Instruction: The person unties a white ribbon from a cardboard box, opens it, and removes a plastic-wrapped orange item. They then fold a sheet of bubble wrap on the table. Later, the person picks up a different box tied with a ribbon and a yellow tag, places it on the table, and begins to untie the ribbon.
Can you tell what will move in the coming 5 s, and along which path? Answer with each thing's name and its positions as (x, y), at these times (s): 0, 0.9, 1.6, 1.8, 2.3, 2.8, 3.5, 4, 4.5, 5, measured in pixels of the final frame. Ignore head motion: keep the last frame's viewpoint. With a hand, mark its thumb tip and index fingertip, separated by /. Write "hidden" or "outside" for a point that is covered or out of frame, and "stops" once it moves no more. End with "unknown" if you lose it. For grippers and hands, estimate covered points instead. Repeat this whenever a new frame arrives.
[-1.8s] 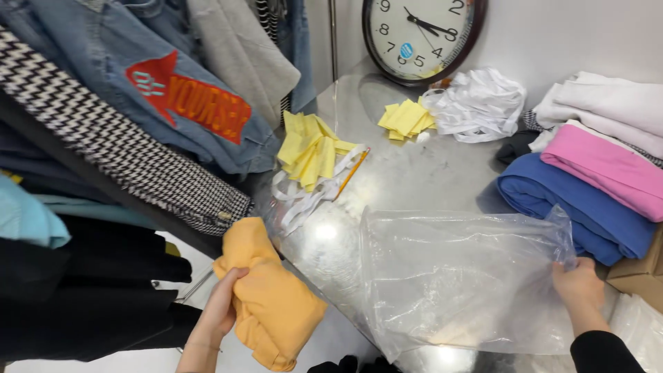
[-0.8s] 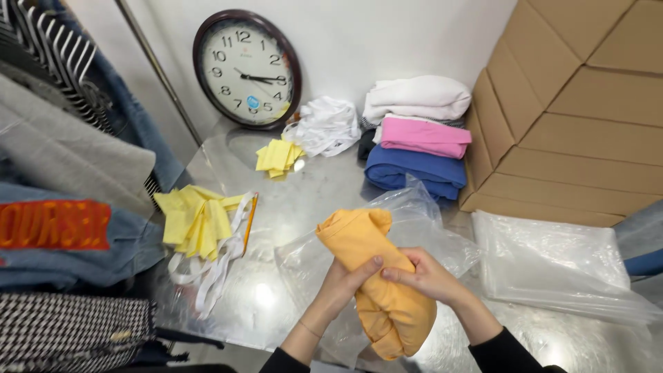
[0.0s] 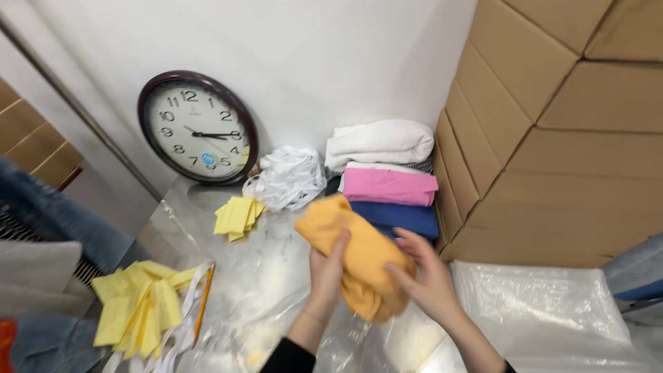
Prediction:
folded orange garment: (354, 257) (391, 164) stops
clear plastic bag: (347, 337) (347, 337) (333, 362) outside outside (345, 365) (343, 356) (344, 361) outside (352, 371)
left hand: (345, 231)/(340, 224) (365, 172)/(350, 174) outside outside (260, 370)/(249, 346) (243, 307)/(250, 318) (249, 301)/(252, 302) (249, 306)/(249, 306) (239, 352)/(239, 343) (264, 320)/(263, 321)
right hand: (389, 266)/(397, 232) (402, 238)/(401, 229) (442, 361)/(446, 367) outside (467, 371)/(466, 364) (424, 299)/(417, 303) (449, 300)/(445, 302) (454, 299)/(455, 295) (363, 363)/(359, 337) (399, 318)/(405, 293)

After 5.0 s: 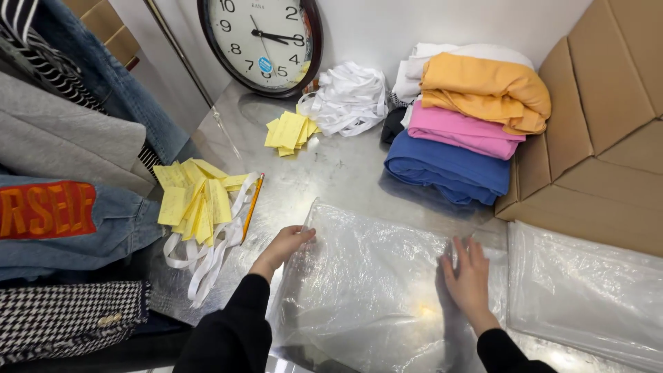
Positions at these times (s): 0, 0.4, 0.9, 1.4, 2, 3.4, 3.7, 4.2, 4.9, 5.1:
clear plastic bag: (388, 292) (394, 294) (388, 297) (386, 296) (395, 304) (392, 294) (387, 301) (379, 298) stops
left hand: (314, 230)/(310, 231) (324, 200)/(323, 198) (321, 201)/(325, 207) (301, 201)/(312, 200) (297, 284)/(292, 286) (279, 336)/(280, 362) (267, 341)/(264, 365) (373, 337)/(368, 301) (303, 298)/(299, 271) (309, 292)/(300, 267)
right hand: (444, 258)/(455, 236) (442, 271)/(447, 248) (442, 267)/(446, 244) (440, 265)/(442, 244) (442, 270)/(443, 249) outside outside (381, 337)/(386, 309) (462, 347)/(475, 323) (461, 347)/(472, 324)

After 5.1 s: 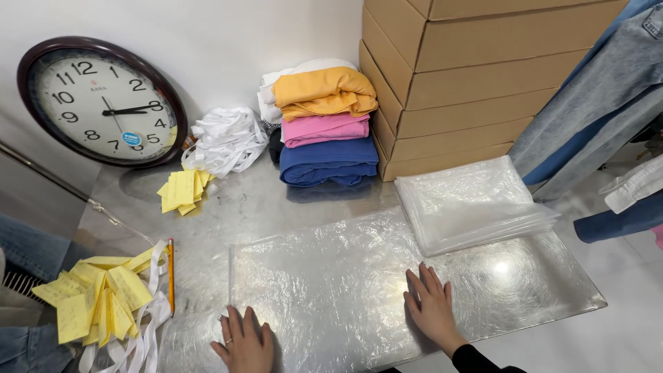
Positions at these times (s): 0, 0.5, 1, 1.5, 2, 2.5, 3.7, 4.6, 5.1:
clear plastic bag: (326, 297) (326, 297) (326, 297) (326, 297) (332, 301) (338, 284) (347, 298) stops
left hand: (266, 324)/(247, 306) (338, 252)/(332, 225) (260, 252)/(240, 235) (265, 361)/(225, 356) (251, 355)/(245, 352) (365, 316)/(351, 299) (321, 271)/(310, 250) (330, 299)/(320, 273) outside/(331, 332)
right hand: (407, 294)/(407, 271) (334, 248)/(329, 228) (377, 228)/(381, 207) (375, 322)/(374, 291) (412, 323)/(415, 297) (383, 298)/(382, 296) (394, 300)/(403, 307) (294, 258)/(288, 248) (299, 265)/(290, 244)

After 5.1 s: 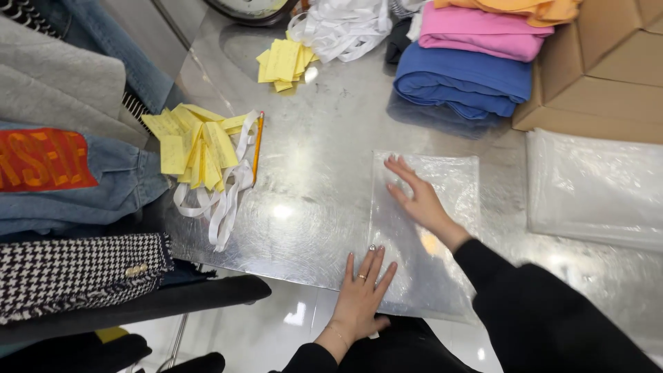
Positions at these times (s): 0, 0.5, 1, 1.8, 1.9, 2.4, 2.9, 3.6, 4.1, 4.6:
clear plastic bag: (425, 236) (436, 242) (489, 259) (632, 194) (612, 194) stops
left hand: (392, 324)/(396, 262) (417, 323)/(411, 283) (411, 214)/(396, 189) (534, 173)/(525, 180) (531, 177)/(521, 182) (508, 176)/(496, 173) (453, 198)/(455, 193) (338, 252)/(342, 240) (398, 271)/(402, 259) (501, 320)/(502, 311)
right hand: (387, 186)/(384, 161) (456, 313)/(443, 317) (575, 308)/(559, 288) outside outside outside outside/(655, 256) (568, 300)/(559, 289) outside/(613, 367) outside

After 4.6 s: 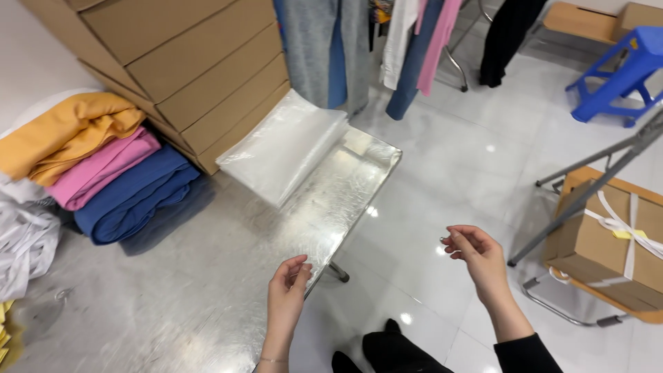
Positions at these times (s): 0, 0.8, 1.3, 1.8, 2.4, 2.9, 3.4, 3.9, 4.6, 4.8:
flat brown cardboard box: (616, 240) (616, 240) (616, 240) (616, 240) (616, 240) (616, 240) (627, 232) (655, 241) (598, 310) (542, 325)
white ribbon: (627, 230) (627, 230) (627, 230) (627, 230) (627, 230) (627, 230) (627, 228) (655, 236) (617, 315) (558, 339)
yellow paper tag: (629, 235) (629, 235) (629, 235) (629, 235) (629, 235) (629, 235) (626, 228) (653, 236) (611, 316) (551, 339)
left hand: (307, 266)/(308, 259) (429, 318)/(418, 305) outside outside outside (654, 307)/(635, 322) outside/(650, 296) outside outside outside
right hand: (454, 233)/(449, 231) (554, 212)/(542, 212) (649, 269)/(635, 267) outside outside outside outside outside outside/(645, 245) (621, 255)/(584, 240)

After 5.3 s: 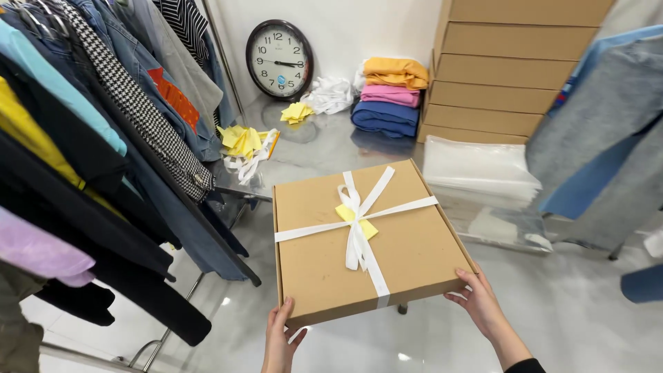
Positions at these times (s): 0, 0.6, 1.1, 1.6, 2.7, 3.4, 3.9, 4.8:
flat brown cardboard box: (367, 240) (352, 182) (353, 165) stops
white ribbon: (357, 220) (345, 163) (347, 146) (350, 145) (350, 145) (350, 143) (352, 149) (354, 139)
yellow paper tag: (356, 221) (346, 166) (349, 150) (353, 155) (292, 112) (297, 103) stops
left hand: (286, 299)/(290, 304) (283, 192)/(288, 202) (289, 166)/(288, 177) (339, 145)/(337, 145) (292, 123)/(283, 125) (348, 153)/(345, 154) (348, 154)/(344, 157) (354, 155)/(351, 154)
right hand: (459, 272)/(457, 259) (402, 208)/(410, 207) (392, 189)/(396, 200) (387, 146)/(391, 145) (383, 157)/(383, 159) (363, 149)/(373, 156) (392, 146)/(390, 151) (369, 148)/(376, 136)

